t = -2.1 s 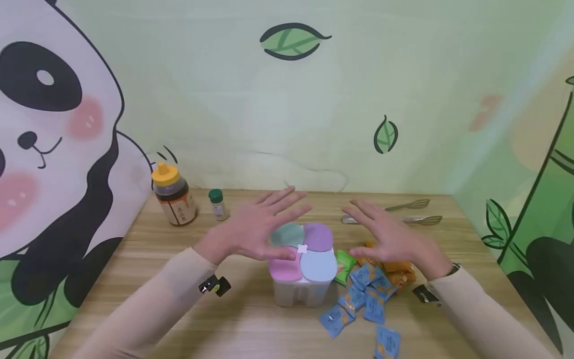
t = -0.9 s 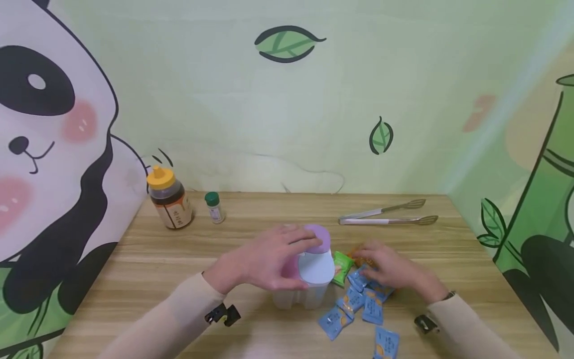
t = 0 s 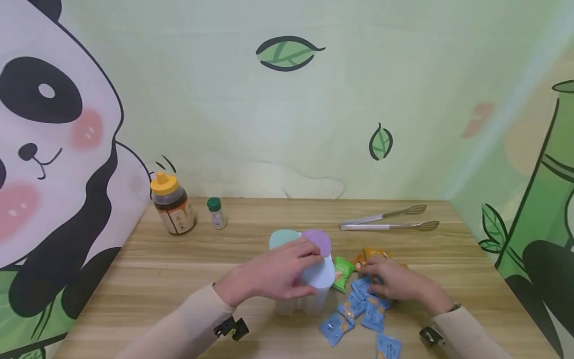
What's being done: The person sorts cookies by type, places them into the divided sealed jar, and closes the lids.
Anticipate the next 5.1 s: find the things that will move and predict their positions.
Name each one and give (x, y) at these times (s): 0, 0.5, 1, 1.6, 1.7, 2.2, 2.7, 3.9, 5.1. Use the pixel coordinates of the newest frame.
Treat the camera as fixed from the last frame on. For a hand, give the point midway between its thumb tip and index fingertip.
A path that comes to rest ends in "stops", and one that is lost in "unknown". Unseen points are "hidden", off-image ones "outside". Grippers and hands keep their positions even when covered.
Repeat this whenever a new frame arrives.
light blue jar lid: (320, 273) (321, 274) (324, 274) (325, 270) (325, 268) (318, 257) (317, 253) (312, 249) (312, 248)
blue cookie packet: (363, 287) (366, 289) (369, 288) (373, 283) (373, 280) (369, 274) (361, 271) (343, 271) (320, 267)
left hand: (315, 270) (313, 271) (312, 272) (310, 270) (311, 270) (310, 256) (308, 253) (304, 249) (304, 249)
right hand: (354, 274) (355, 279) (357, 280) (361, 274) (361, 273) (356, 268) (351, 265) (343, 263) (327, 260)

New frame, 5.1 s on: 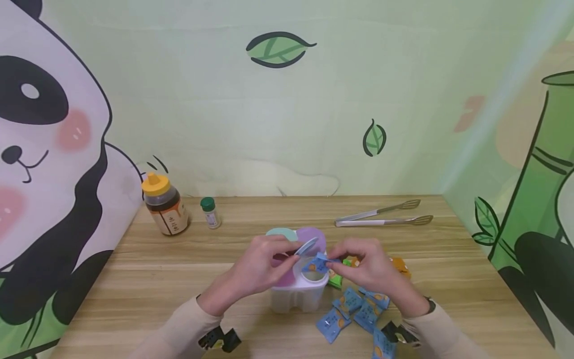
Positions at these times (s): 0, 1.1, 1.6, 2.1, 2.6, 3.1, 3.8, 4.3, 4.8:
right hand: (322, 258) (318, 265) (322, 265) (330, 270) (332, 273) (336, 278) (338, 288) (335, 292) (333, 293)

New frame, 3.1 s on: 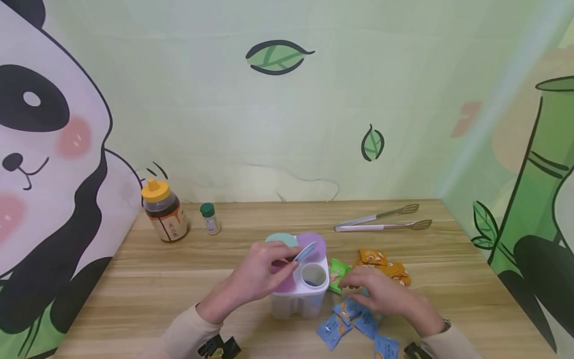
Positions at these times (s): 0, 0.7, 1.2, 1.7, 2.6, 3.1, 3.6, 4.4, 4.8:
blue cookie packet: (347, 309) (347, 309) (346, 312) (345, 314) (348, 309) (347, 301) (345, 293) (340, 285) (330, 279)
right hand: (336, 283) (338, 293) (335, 297) (334, 298) (341, 297) (342, 290) (338, 282) (337, 269) (331, 265)

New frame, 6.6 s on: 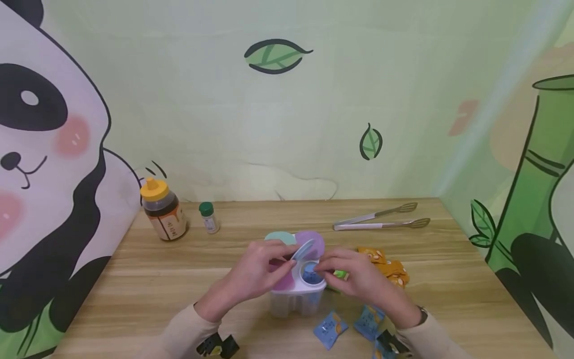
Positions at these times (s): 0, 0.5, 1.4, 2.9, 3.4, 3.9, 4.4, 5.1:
right hand: (313, 266) (316, 272) (323, 267) (353, 268) (358, 276) (358, 281) (357, 280) (360, 284)

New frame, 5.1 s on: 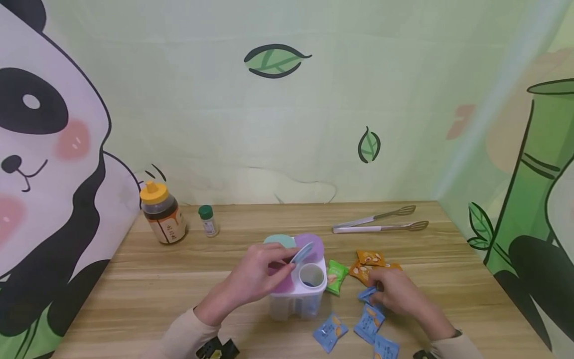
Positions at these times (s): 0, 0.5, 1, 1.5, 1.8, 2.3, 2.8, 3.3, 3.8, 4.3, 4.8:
blue cookie packet: (369, 295) (367, 293) (361, 289) (356, 282) (353, 276) (345, 270) (344, 270) (338, 265) (327, 267) (315, 268) (313, 271)
right hand: (359, 286) (360, 284) (351, 281) (347, 274) (345, 268) (342, 260) (341, 260) (339, 255) (330, 257) (319, 258) (316, 263)

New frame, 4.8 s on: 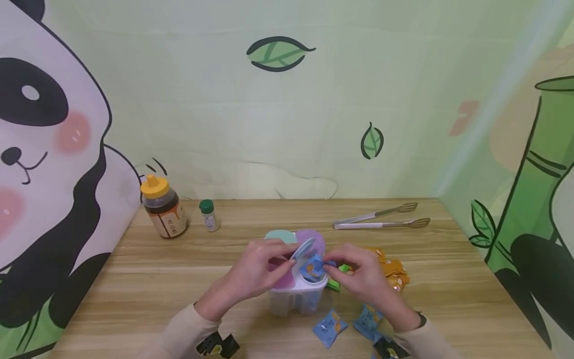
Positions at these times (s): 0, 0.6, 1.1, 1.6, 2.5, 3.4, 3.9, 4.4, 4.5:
blue cookie packet: (314, 267) (312, 271) (314, 280) (314, 273) stops
right hand: (318, 259) (315, 267) (314, 272) (317, 265) (323, 286) (319, 311) (320, 317) (325, 318) (326, 316)

